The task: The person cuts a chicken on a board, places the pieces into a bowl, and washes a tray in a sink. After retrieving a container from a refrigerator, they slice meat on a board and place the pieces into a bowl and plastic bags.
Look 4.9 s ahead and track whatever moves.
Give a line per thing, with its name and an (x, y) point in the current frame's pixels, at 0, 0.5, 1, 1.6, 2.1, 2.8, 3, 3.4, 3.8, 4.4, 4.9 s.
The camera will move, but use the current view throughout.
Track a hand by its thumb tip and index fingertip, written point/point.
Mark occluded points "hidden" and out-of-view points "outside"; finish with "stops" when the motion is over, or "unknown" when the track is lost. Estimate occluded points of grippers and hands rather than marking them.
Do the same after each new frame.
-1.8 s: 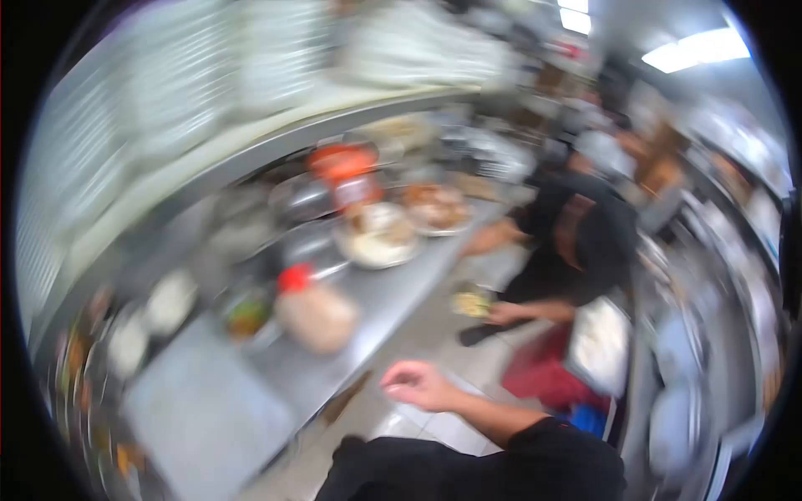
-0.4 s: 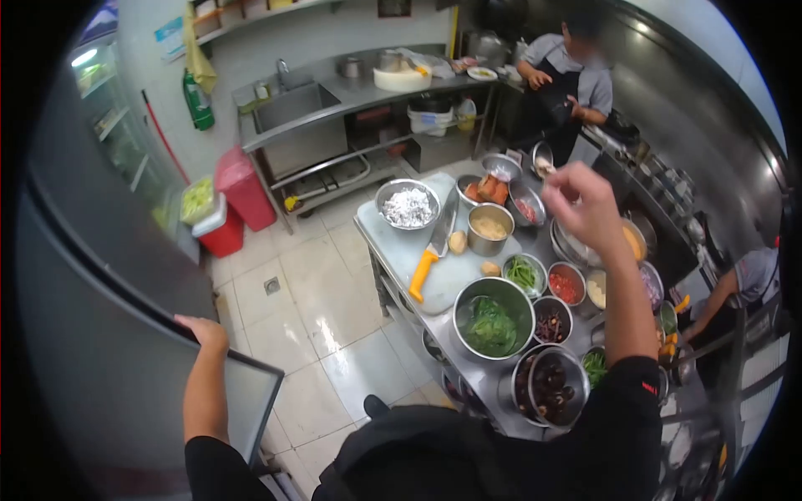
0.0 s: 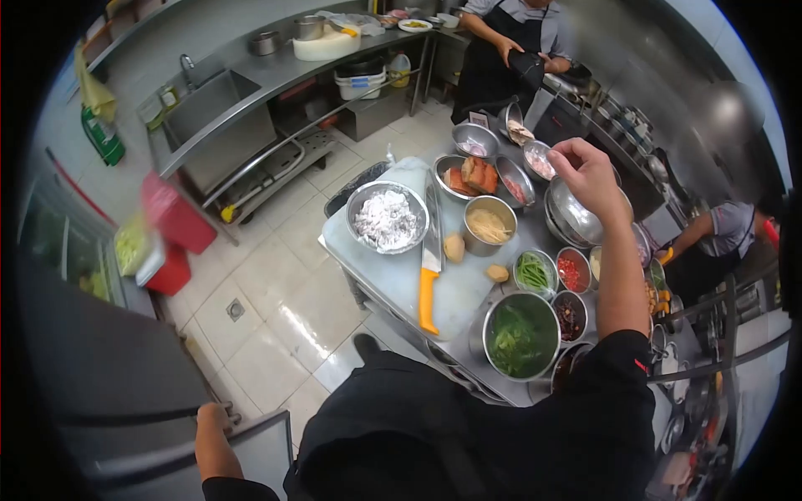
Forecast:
steel refrigerator door: (132, 420) (131, 271) stops
left hand: (225, 424)/(225, 416) (241, 357)/(240, 357) (240, 180)/(241, 177) (282, 73)/(280, 81) (326, 29)/(329, 29) (351, 27)/(341, 27) (346, 29)/(338, 27) (343, 32)/(334, 31) (347, 32)/(337, 31) (348, 32)/(345, 34) (345, 31)/(338, 27)
right hand: (551, 155)/(554, 156) (396, 78)/(403, 79) (366, 79)/(376, 80) (351, 24)/(356, 27) (355, 7)/(359, 4) (315, 14)/(314, 15) (297, 26)/(296, 28) (283, 53)/(280, 54) (287, 6)/(284, 7) (311, 8)/(303, 10) (315, 18)/(312, 22)

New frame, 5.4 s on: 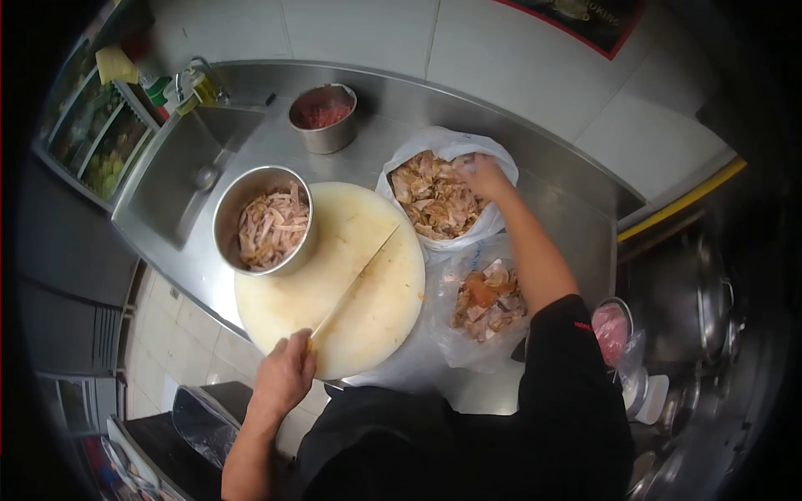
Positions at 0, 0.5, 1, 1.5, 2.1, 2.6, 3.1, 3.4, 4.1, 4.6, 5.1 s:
yellow-handled knife: (345, 294) (336, 266) (367, 231) (367, 231) (367, 231) (367, 231) (367, 231) (367, 231) (367, 231) (331, 257) (327, 268)
white plastic bag of meat: (445, 190) (445, 190) (451, 188) (465, 187) (468, 191) (465, 188) (460, 196) stops
small meat scrap: hidden hidden hidden hidden hidden hidden hidden hidden hidden (485, 195) (493, 289)
left hand: (313, 354)/(306, 332) (312, 335)/(302, 306) (462, 273)/(458, 235) (404, 145)/(396, 143) (423, 152)/(413, 147) (435, 212)/(425, 209) (438, 251)/(441, 239) (435, 253)/(442, 241) (417, 287)/(424, 268) (296, 344)/(294, 323) (293, 352)/(284, 320)
right hand: (460, 173)/(470, 161) (494, 246)/(493, 220) (513, 179)/(519, 176) (534, 169)/(525, 171) (500, 182)/(503, 177) (520, 220)/(508, 201) (506, 231)/(501, 224) (481, 201)/(478, 190) (483, 190)/(478, 182) (484, 201)/(485, 199) (505, 275)/(498, 269)

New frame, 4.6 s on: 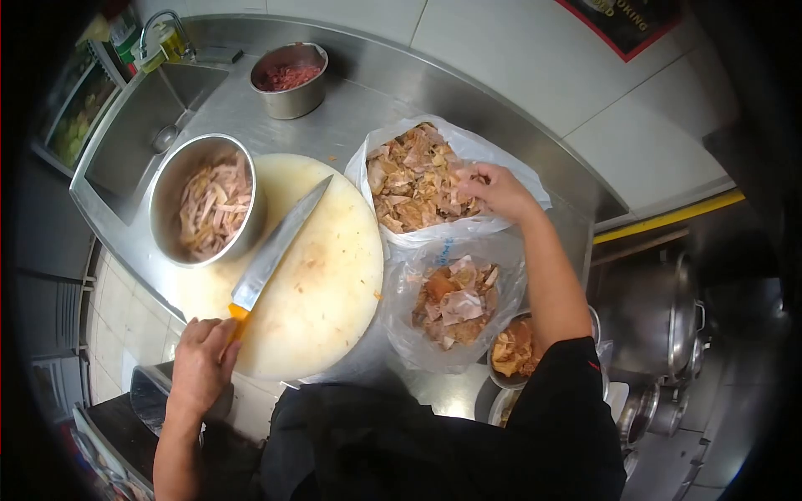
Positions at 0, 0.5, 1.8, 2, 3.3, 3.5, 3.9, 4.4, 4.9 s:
yellow-handled knife: (267, 261) (265, 269) (170, 394) (175, 403) (225, 376) (213, 376) (220, 336) (248, 315) (211, 347)
small meat scrap: (461, 183) (461, 293) hidden hidden hidden hidden hidden hidden hidden
pinkish-brown cooked meat piece: hidden hidden (256, 326) (257, 326) (262, 319) (239, 291) stops
square pink meat slice: hidden hidden hidden hidden hidden hidden hidden (463, 177) (350, 246)
left hand: (237, 347)/(234, 324) (236, 353)/(225, 317) (202, 415)/(210, 373) (199, 415)/(210, 373) (213, 385)/(222, 340) (197, 398)/(209, 357) (199, 377)/(207, 336) (221, 371)/(226, 330) (220, 377)/(219, 331)
right hand: (460, 191)/(460, 187) (476, 279)/(468, 272) (267, 341)/(256, 329) (265, 339)/(258, 329) (283, 329)/(278, 323) (319, 290)/(313, 280) (473, 187)/(474, 164) (468, 181)/(472, 170) (354, 239)/(343, 229)

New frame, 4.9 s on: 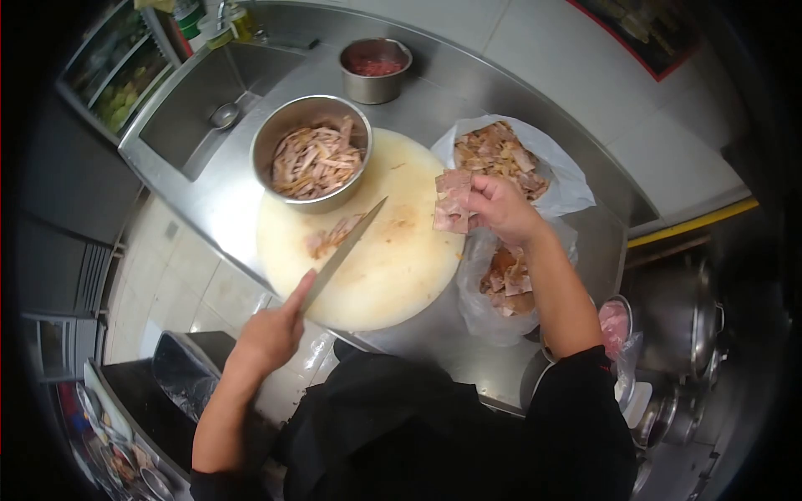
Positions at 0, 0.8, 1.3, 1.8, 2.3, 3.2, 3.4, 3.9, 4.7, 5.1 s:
yellow-handled knife: (335, 261) (332, 267) (334, 261) (335, 261) (335, 260) (325, 293) (339, 298) (344, 303) (347, 299) (324, 317)
square pink meat slice: (452, 202) (522, 245) hidden hidden hidden hidden hidden hidden hidden hidden
pale fatty meat piece: hidden hidden hidden (525, 163) (515, 181) (371, 265) (375, 268) (380, 268) (387, 259) (381, 245)
left hand: (296, 321)/(306, 273) (293, 324)/(303, 277) (299, 326)/(306, 278) (301, 324)/(307, 276) (300, 324)/(307, 277) (304, 360)/(299, 307) (315, 364)/(313, 313) (316, 359)/(318, 309) (330, 344)/(328, 297) (297, 386)/(297, 335)
right hand: (459, 195)/(446, 189) (527, 254)/(524, 236) (528, 169)/(531, 164) (530, 167)/(535, 176) (516, 180)/(524, 172) (382, 255)/(384, 237) (385, 258)/(387, 243) (389, 256)/(393, 244) (400, 250)/(394, 236) (399, 269)/(396, 254)

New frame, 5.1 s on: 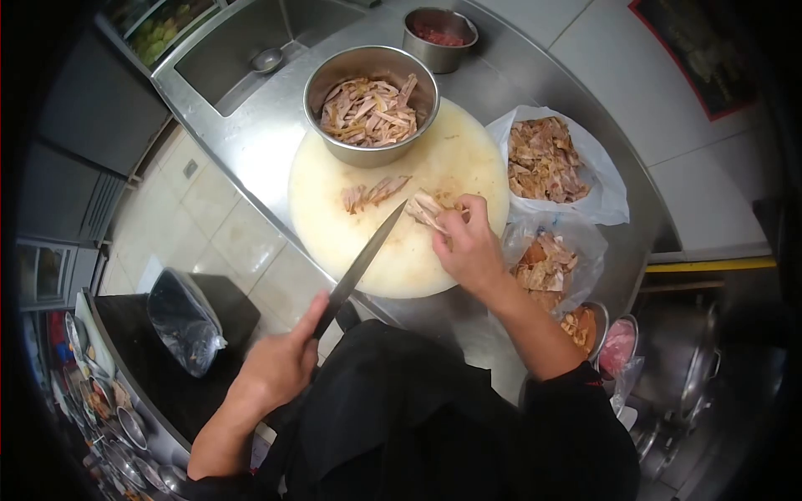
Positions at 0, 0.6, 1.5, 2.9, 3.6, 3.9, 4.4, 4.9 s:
yellow-handled knife: (353, 276) (337, 276) (344, 254) (362, 253) (329, 277) (399, 264) (277, 287) (334, 262)
pinkish-brown cooked meat piece: (373, 193) (373, 193) (373, 193) (373, 193) (363, 199) (451, 193) hidden hidden
pale fatty meat piece: (427, 212) (396, 232) (381, 244) hidden hidden hidden hidden hidden
left hand: (310, 347)/(320, 291) (302, 353)/(307, 300) (297, 335)/(323, 273) (319, 320)/(346, 278) (307, 322)/(309, 281) (368, 308)/(373, 255) (261, 347)/(257, 306) (290, 343)/(292, 294)
right hand: (440, 239)/(441, 224) (412, 238)/(398, 233) (402, 244)/(378, 234) (543, 276)/(549, 246) (346, 217)/(361, 189) (431, 190)/(435, 177) (364, 109)/(361, 102) (398, 150)/(396, 141)

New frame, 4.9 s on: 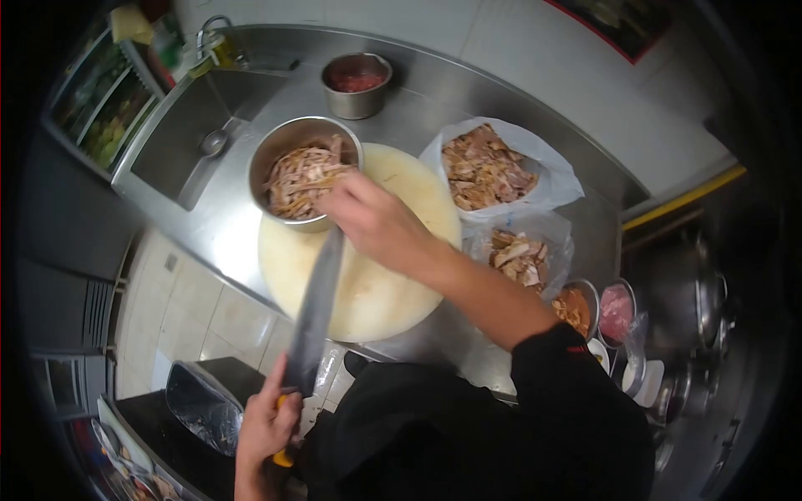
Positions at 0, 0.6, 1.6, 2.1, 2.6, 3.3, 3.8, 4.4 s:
yellow-handled knife: (313, 323) (344, 307) (346, 302) (299, 334) (333, 325) (346, 304) (346, 306) (355, 321)
meat slice with golden skin: hidden hidden (479, 183) (365, 292) (359, 305) (356, 301) (353, 292) (352, 291)
left hand: (296, 401)/(287, 360) (322, 378)/(315, 336) (330, 360)/(317, 330) (296, 398)/(284, 368) (313, 409)/(315, 357) (323, 387)/(326, 334) (324, 380)/(328, 326) (328, 384)/(335, 333)
right hand: (333, 216)/(329, 209) (496, 188)/(504, 169) (492, 178)/(485, 171) (387, 284)/(379, 273) (363, 291)/(358, 281) (365, 293)/(362, 289) (372, 295)/(368, 291) (379, 300)/(377, 296)

